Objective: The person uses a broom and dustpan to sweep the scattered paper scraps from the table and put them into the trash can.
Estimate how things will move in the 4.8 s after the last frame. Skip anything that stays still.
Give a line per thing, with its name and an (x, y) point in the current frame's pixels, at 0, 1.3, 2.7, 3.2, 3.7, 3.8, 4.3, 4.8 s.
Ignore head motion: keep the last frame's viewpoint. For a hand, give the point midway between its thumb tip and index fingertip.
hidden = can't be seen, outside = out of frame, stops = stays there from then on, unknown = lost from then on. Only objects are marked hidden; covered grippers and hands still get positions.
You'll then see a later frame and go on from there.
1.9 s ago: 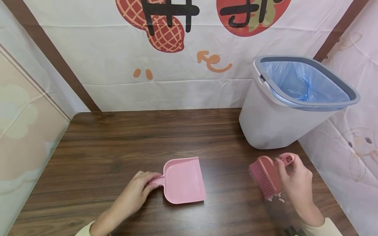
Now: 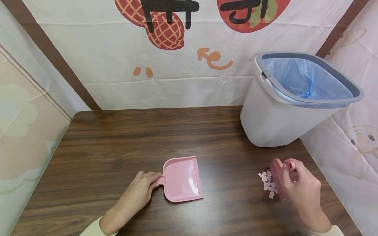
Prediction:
small pink hand broom: (279, 178) (245, 171) (236, 167) (248, 190) (247, 191) (245, 191) (238, 176) (234, 155)
pile of pink paper scraps: (268, 183) (239, 176) (231, 180) (231, 179) (231, 179) (231, 179) (224, 173) (230, 173)
right hand: (279, 164) (240, 159) (238, 165) (246, 176) (240, 177) (238, 176) (234, 164) (236, 151)

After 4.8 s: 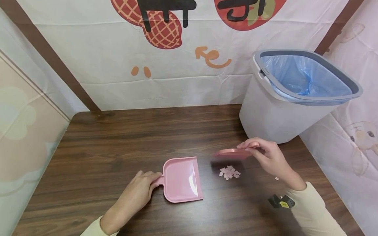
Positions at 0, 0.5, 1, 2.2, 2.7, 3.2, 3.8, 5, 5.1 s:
small pink hand broom: (233, 154) (232, 159) (247, 160) (222, 170) (204, 175) (197, 175) (214, 168) (264, 169) (268, 169)
pile of pink paper scraps: (229, 172) (229, 172) (229, 172) (215, 173) (198, 175) (183, 175) stops
right hand: (235, 150) (231, 156) (243, 149) (212, 157) (196, 160) (191, 159) (211, 151) (268, 151) (272, 152)

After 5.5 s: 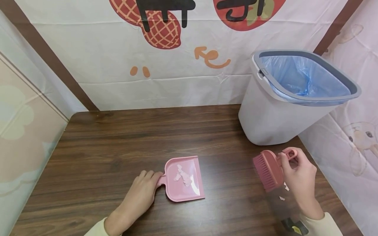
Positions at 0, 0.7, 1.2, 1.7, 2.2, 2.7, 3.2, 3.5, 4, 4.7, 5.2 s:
pink plastic dustpan: (182, 179) (182, 169) (182, 151) (182, 132) (189, 109) (200, 73) (224, 53) (245, 47) (270, 45) (288, 49) (313, 62)
pile of pink paper scraps: (182, 175) (181, 166) (181, 148) (182, 130) (189, 108) (200, 73) (222, 54) (244, 47) (269, 45) (278, 79) hidden
left hand: (154, 178) (154, 169) (153, 150) (151, 130) (155, 108) (164, 73) (187, 51) (210, 41) (239, 35) (267, 36) (293, 41)

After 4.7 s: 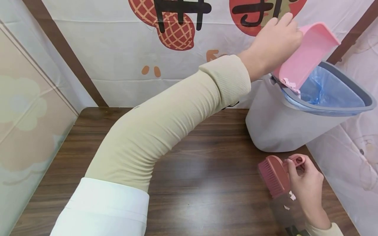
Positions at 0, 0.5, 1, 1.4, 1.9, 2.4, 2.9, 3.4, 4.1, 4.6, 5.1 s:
pink plastic dustpan: (305, 56) (331, 70) (342, 66) (338, 55) (330, 51) (310, 68) (290, 70) (266, 82) (233, 95) (214, 122) (198, 152)
left hand: (283, 42) (311, 48) (318, 46) (314, 32) (298, 31) (274, 56) (258, 61) (232, 78) (201, 93) (182, 119) (168, 150)

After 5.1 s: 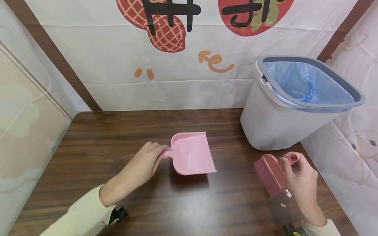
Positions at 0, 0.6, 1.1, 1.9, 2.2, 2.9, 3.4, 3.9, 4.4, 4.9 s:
pink plastic dustpan: (192, 153) (180, 174) (182, 180) stops
small pink hand broom: (272, 173) (272, 173) (284, 167) (313, 174) (304, 177) (278, 174) (278, 163) (278, 169) (283, 171) (288, 193)
pile of pink paper scraps: (288, 193) (288, 193) (288, 193) (288, 193) (288, 193) (267, 180) (267, 182) (267, 182) stops
left hand: (161, 152) (152, 174) (154, 179) stops
right hand: (277, 157) (276, 157) (294, 152) (313, 164) (302, 164) (280, 158) (276, 155) (278, 161) (286, 162) (287, 175)

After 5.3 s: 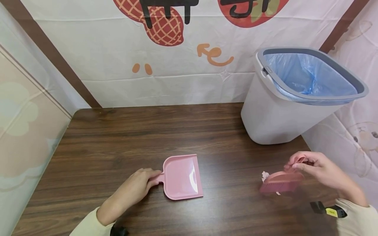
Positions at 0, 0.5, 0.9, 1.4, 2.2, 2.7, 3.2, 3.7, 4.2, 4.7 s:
small pink hand broom: (282, 180) (283, 165) (292, 163) (292, 165) (272, 167) (258, 165) (242, 173) (231, 171) (224, 163) (230, 165)
pile of pink paper scraps: (265, 176) (267, 176) (267, 176) (267, 176) (265, 176) (255, 174) (237, 183) (221, 181) stops
left hand: (154, 176) (154, 176) (154, 176) (154, 176) (154, 176) (154, 176) (147, 178) stops
right hand: (283, 166) (291, 153) (294, 150) (287, 154) (266, 155) (252, 153) (235, 160) (229, 157) (220, 161) (229, 160)

